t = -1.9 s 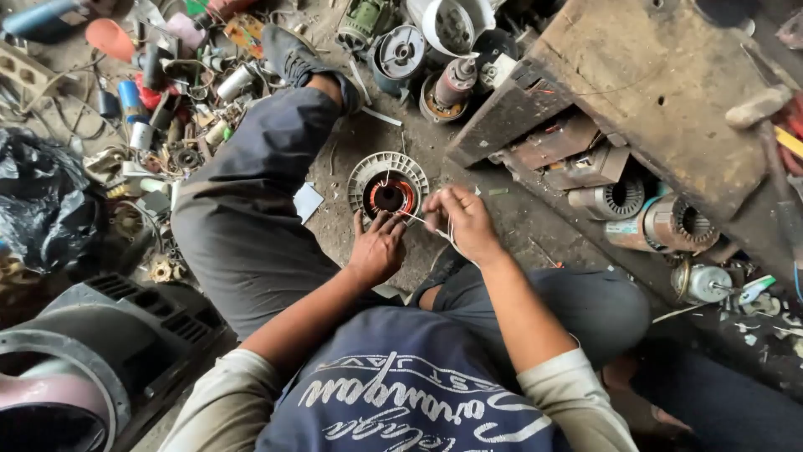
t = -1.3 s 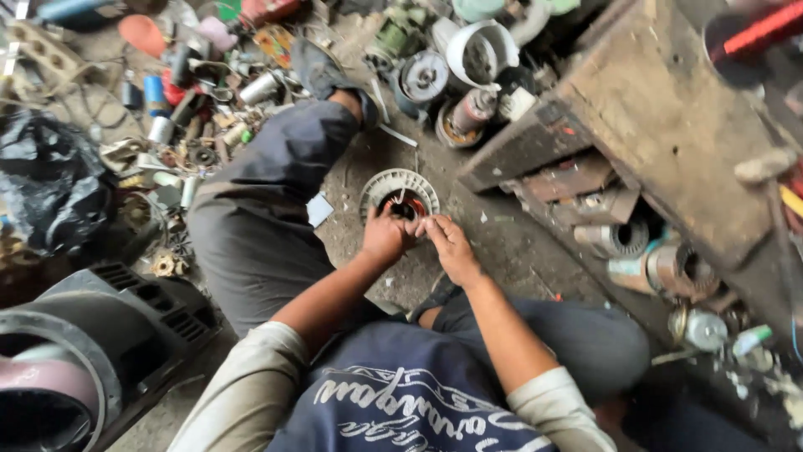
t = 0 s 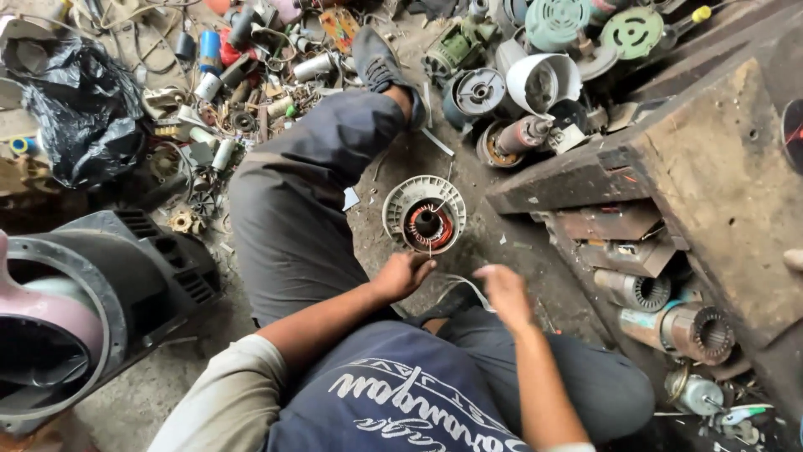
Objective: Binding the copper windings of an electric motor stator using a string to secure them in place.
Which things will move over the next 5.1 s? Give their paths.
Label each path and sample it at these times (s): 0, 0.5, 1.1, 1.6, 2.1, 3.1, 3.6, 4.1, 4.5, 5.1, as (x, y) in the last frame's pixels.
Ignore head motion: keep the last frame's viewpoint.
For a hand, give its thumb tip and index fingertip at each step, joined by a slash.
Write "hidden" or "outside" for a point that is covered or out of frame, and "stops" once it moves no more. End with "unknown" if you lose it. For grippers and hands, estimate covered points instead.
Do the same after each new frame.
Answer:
white binding string: (462, 281) (438, 275) (445, 271) (440, 268) (430, 257) (543, 382) (439, 248) (449, 251) (453, 255) (440, 289)
left hand: (433, 264)/(429, 268) (432, 263)/(429, 268) (429, 269)/(420, 276) (427, 271)/(424, 275) (427, 273)/(421, 277) (432, 259)/(433, 259) (425, 263)/(424, 262) (426, 242)/(424, 236) (432, 239)/(429, 233) (434, 252)/(441, 260)
right hand: (494, 272)/(479, 274) (448, 289)/(447, 277) (477, 262)/(472, 261) (465, 250)/(462, 250) (437, 257)/(435, 249) unknown

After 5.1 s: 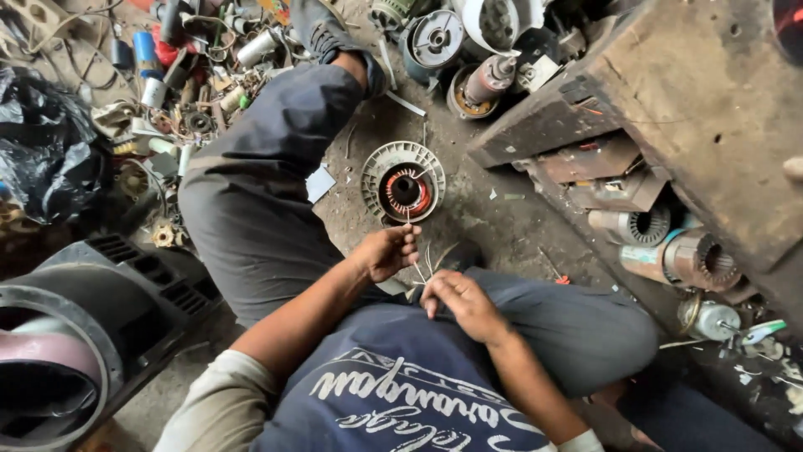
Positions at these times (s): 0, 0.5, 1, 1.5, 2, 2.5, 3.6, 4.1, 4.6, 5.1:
white binding string: (420, 264) (410, 226) (425, 252) (424, 248) (415, 242) (410, 224) (422, 213) (428, 207) (432, 220) (431, 227)
motor stator with copper windings: (406, 191) (406, 191) (406, 191) (406, 191) (406, 191) (406, 191) (387, 184) (413, 187) (409, 185) (410, 192)
thin red wire lacing needle: hidden hidden hidden (427, 228) (408, 222) hidden hidden hidden hidden hidden
left hand: (410, 226)/(419, 232) (409, 239)/(404, 244) (411, 237)/(407, 250) (409, 250)/(404, 253) (409, 249)/(406, 254) (408, 253)/(408, 251) (399, 223)/(396, 216) (410, 241)/(412, 234) (400, 227)/(413, 205) (411, 207)/(404, 206)
right hand: (438, 272)/(425, 293) (416, 260)/(419, 264) (446, 253)/(440, 250) (451, 218)/(448, 220) (418, 228)/(414, 223) (409, 183)/(408, 181) unknown

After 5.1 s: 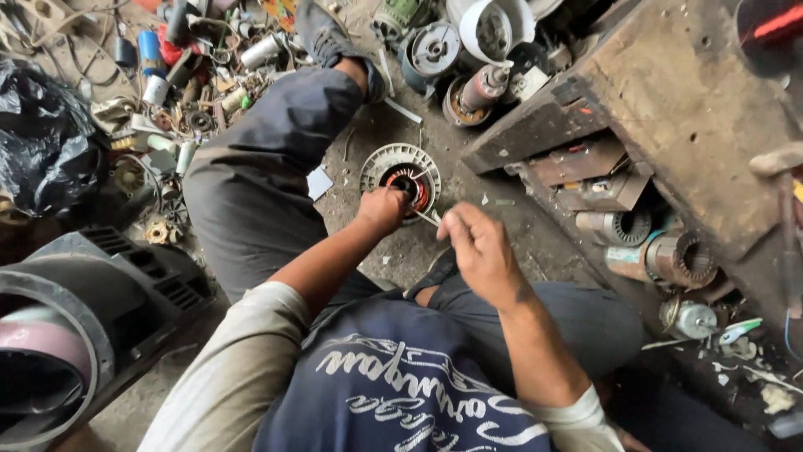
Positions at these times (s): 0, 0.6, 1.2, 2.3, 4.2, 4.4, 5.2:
white binding string: (427, 217) (424, 253) (411, 226) (433, 242) (549, 268) (523, 258) (423, 220)
left hand: (407, 205)/(400, 204) (412, 228)/(416, 230) (413, 235)/(409, 238) (404, 245)/(408, 239) (403, 230)/(404, 218) (405, 228)/(406, 224) (398, 230)/(404, 217)
right hand: (454, 210)/(443, 232) (447, 274)/(432, 290) (417, 261)/(416, 266) (460, 215)/(454, 215) (722, 343)/(758, 291) unknown

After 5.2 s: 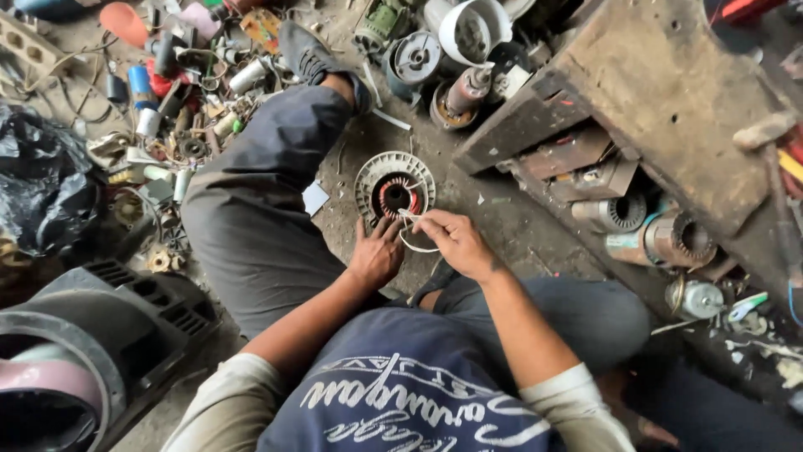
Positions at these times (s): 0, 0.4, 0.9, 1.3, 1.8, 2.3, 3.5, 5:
white binding string: (414, 236) (426, 224) (427, 215) (431, 219) (429, 229) (425, 222) (420, 269) (410, 253)
left hand: (395, 247)/(401, 234) (401, 251)/(398, 236) (396, 253)/(399, 233) (397, 255)/(401, 226) (395, 223)/(395, 221) (405, 224)/(389, 219) (402, 234)/(404, 236) (401, 240)/(398, 250)
right hand: (423, 223)/(416, 224) (466, 189)/(452, 198) (451, 185)/(435, 198) (455, 180)/(441, 194) (461, 197)/(446, 218) (468, 198)/(451, 215) (445, 279)/(431, 295) (430, 257)/(427, 253)

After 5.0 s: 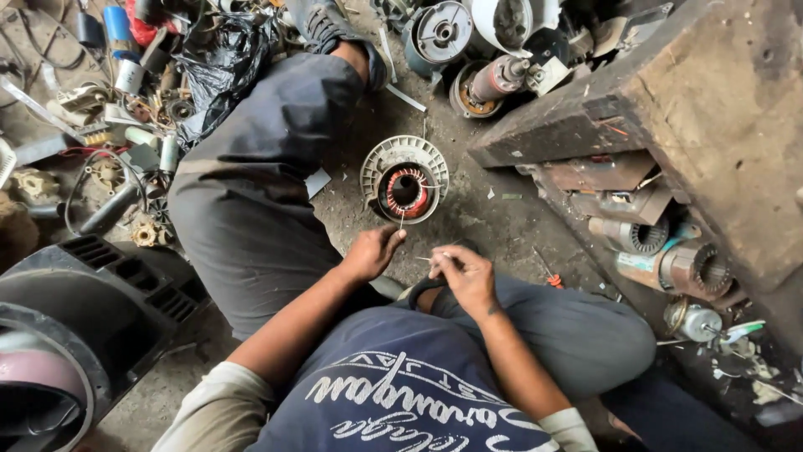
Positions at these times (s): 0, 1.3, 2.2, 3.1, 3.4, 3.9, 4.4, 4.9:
white binding string: (412, 249) (404, 224) (538, 326) (421, 224) (428, 220) (440, 234) (452, 280) (410, 233)
left hand: (403, 234)/(398, 242) (391, 244)/(398, 234) (399, 237)/(398, 234) (393, 243)/(402, 212) (394, 203)/(394, 198) (401, 213)/(405, 203) (405, 238)/(408, 240) (416, 244)/(411, 252)
right hand: (434, 256)/(431, 251) (411, 201)/(413, 191) (795, 442)/outside (437, 176)/(427, 193) (451, 176)/(439, 196) (458, 228)/(443, 250) (484, 248)/(468, 246) (414, 260)/(419, 266)

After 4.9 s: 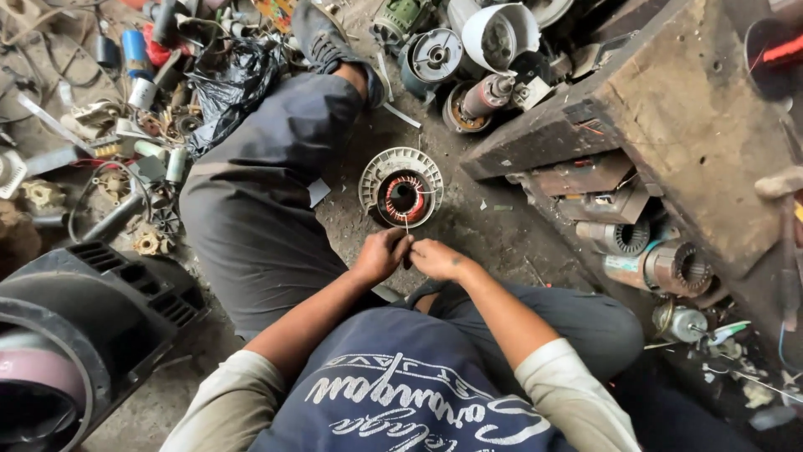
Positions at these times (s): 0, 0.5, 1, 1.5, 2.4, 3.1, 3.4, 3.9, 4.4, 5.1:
white binding string: (408, 231) (411, 235) (408, 227) (414, 236) (409, 239) (427, 237) (425, 235) (422, 233) (411, 225) (407, 222)
right hand: (410, 258)/(414, 265) (416, 211)/(415, 208) (412, 212)/(422, 209) (409, 216)/(416, 215) (421, 265)/(421, 257) (454, 219)/(450, 221) (452, 215)/(450, 220) (448, 215)/(445, 219) (426, 220)/(423, 219) (420, 225)/(418, 225)

